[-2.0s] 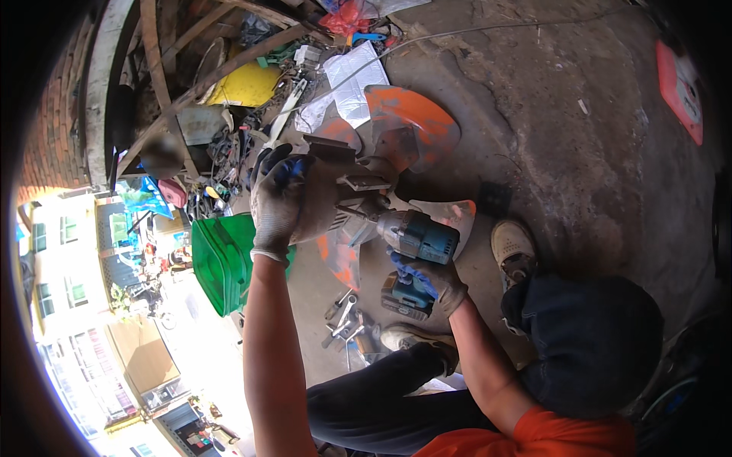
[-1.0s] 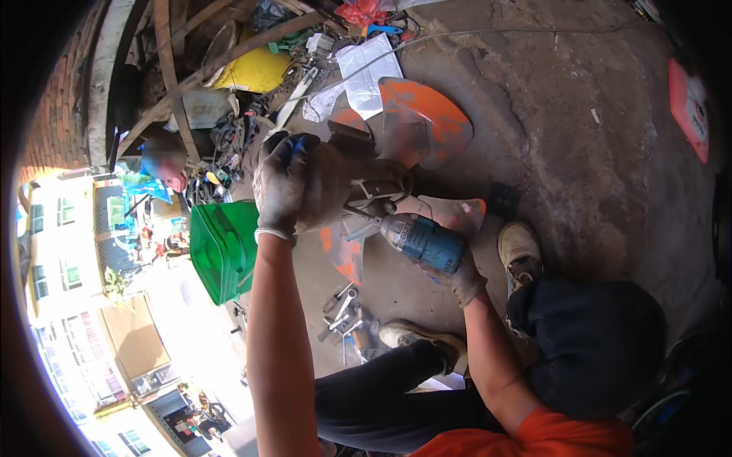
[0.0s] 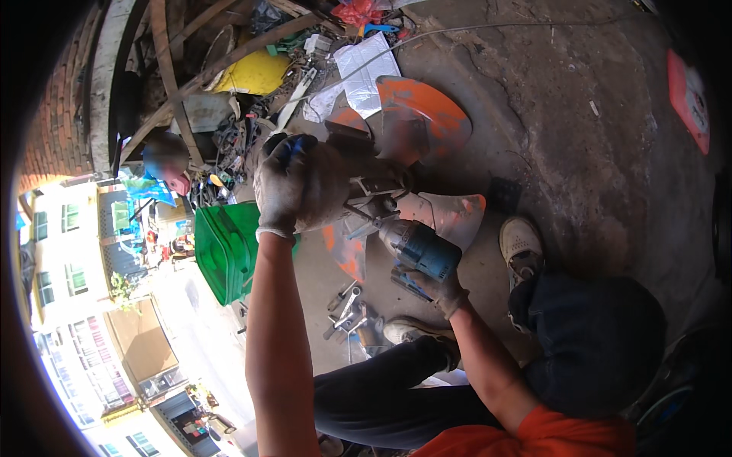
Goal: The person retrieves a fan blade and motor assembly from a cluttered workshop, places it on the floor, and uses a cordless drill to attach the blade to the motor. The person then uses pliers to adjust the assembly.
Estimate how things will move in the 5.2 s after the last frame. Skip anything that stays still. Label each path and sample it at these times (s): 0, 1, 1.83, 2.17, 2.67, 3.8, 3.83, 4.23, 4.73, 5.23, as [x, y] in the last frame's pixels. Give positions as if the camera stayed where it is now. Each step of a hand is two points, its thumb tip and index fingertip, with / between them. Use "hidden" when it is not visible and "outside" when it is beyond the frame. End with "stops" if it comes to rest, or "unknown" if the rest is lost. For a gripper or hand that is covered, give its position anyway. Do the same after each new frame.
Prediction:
teal cordless drill: [423, 254] [458, 233] [431, 116] [627, 83] [614, 131] stops
grey motor with orange fan blades: [366, 183] [361, 185] [351, 212] [351, 212] [351, 212] [351, 212] [351, 212] [361, 208] stops
grey motor cover with grille: [311, 183] [294, 187] [289, 193] [289, 193] [289, 193] [289, 193] [289, 193] [298, 184] [297, 188] [301, 181]
left hand: [302, 149]/[305, 140] [355, 224]/[359, 208] [402, 298]/[403, 293] [412, 290]/[414, 286] [377, 329]/[376, 326] [291, 238]/[297, 223] [278, 231]/[286, 213] [317, 215]/[298, 186] [288, 194]/[305, 199] [284, 186]/[298, 176]
right hand: [404, 274]/[405, 246] [444, 254]/[441, 220] [489, 30]/[461, 26] [623, 44]/[606, 34] [611, 99]/[607, 81] [373, 134]/[386, 130] [334, 137]/[353, 132] [310, 143]/[334, 145] [307, 146]/[331, 148] [314, 153]/[338, 145]

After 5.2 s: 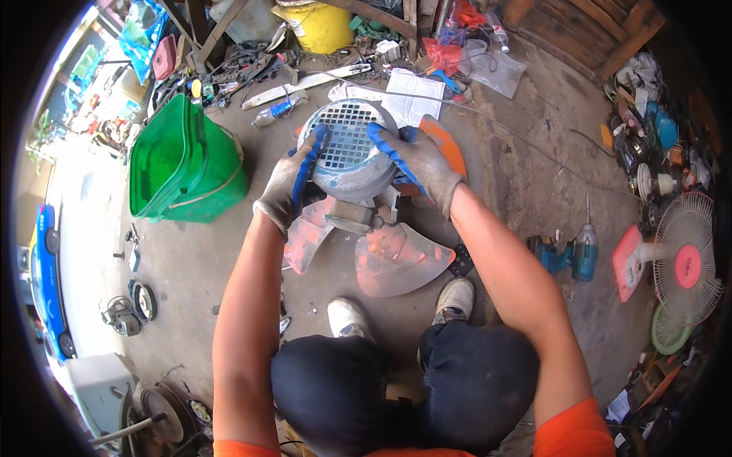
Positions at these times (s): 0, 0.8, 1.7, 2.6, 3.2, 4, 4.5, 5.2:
grey motor with orange fan blades: [359, 208] [349, 212] [360, 208] [361, 197] [360, 181] stops
grey motor cover with grille: [349, 146] [342, 147] [339, 149] [334, 133] [221, 198] [244, 241] [237, 244] [237, 244]
large silver wrench: [257, 291] [257, 291] [257, 291] [257, 291] [257, 291] [257, 291] [257, 291] [264, 308]
left hand: [318, 138]/[324, 139] [305, 140]/[314, 145] [310, 149]/[315, 130] [295, 100]/[320, 118] [182, 206]/[205, 205] [270, 260]/[252, 251] [241, 284]/[231, 271] [272, 295]/[269, 285]
right hand: [375, 133]/[381, 141] [363, 142]/[381, 149] [365, 127]/[375, 149] [355, 87]/[374, 114] [380, 135]/[390, 147] [413, 179]/[421, 168] [440, 159]/[438, 149] [420, 154]/[431, 148]

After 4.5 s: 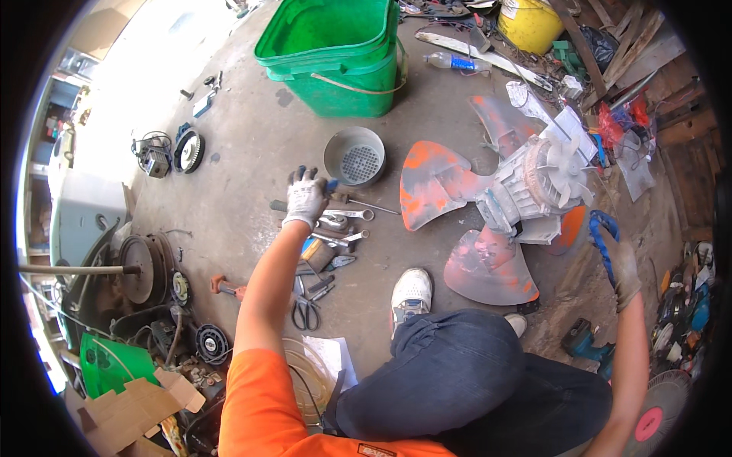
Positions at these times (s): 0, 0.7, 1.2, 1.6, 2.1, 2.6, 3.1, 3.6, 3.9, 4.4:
small white cooling impeller: [563, 168] [563, 168] [563, 168] [563, 168] [564, 168] [550, 156] [558, 160] [517, 98] [345, 136] [353, 154]
large silver wrench: [345, 214] [341, 234] [538, 233] [586, 309] [602, 269] [590, 254] [591, 242] [588, 257] [577, 285] [549, 327]
left hand: [327, 195]/[325, 176] [352, 225]/[355, 214] [522, 274]/[539, 265] [562, 210]/[602, 165] [544, 204]/[568, 145] [532, 191]/[556, 135] [540, 193]/[567, 144] [504, 135]/[524, 81] [349, 159]/[351, 124] [358, 161]/[336, 133]
right hand: [598, 227]/[595, 215] [604, 220]/[603, 217] [547, 303]/[547, 287] [555, 336]/[554, 329] [578, 282]/[579, 276] [560, 274]/[563, 269] [572, 254]/[556, 261] [567, 283]/[557, 292] [556, 326]/[543, 331] [547, 348]/[533, 357]

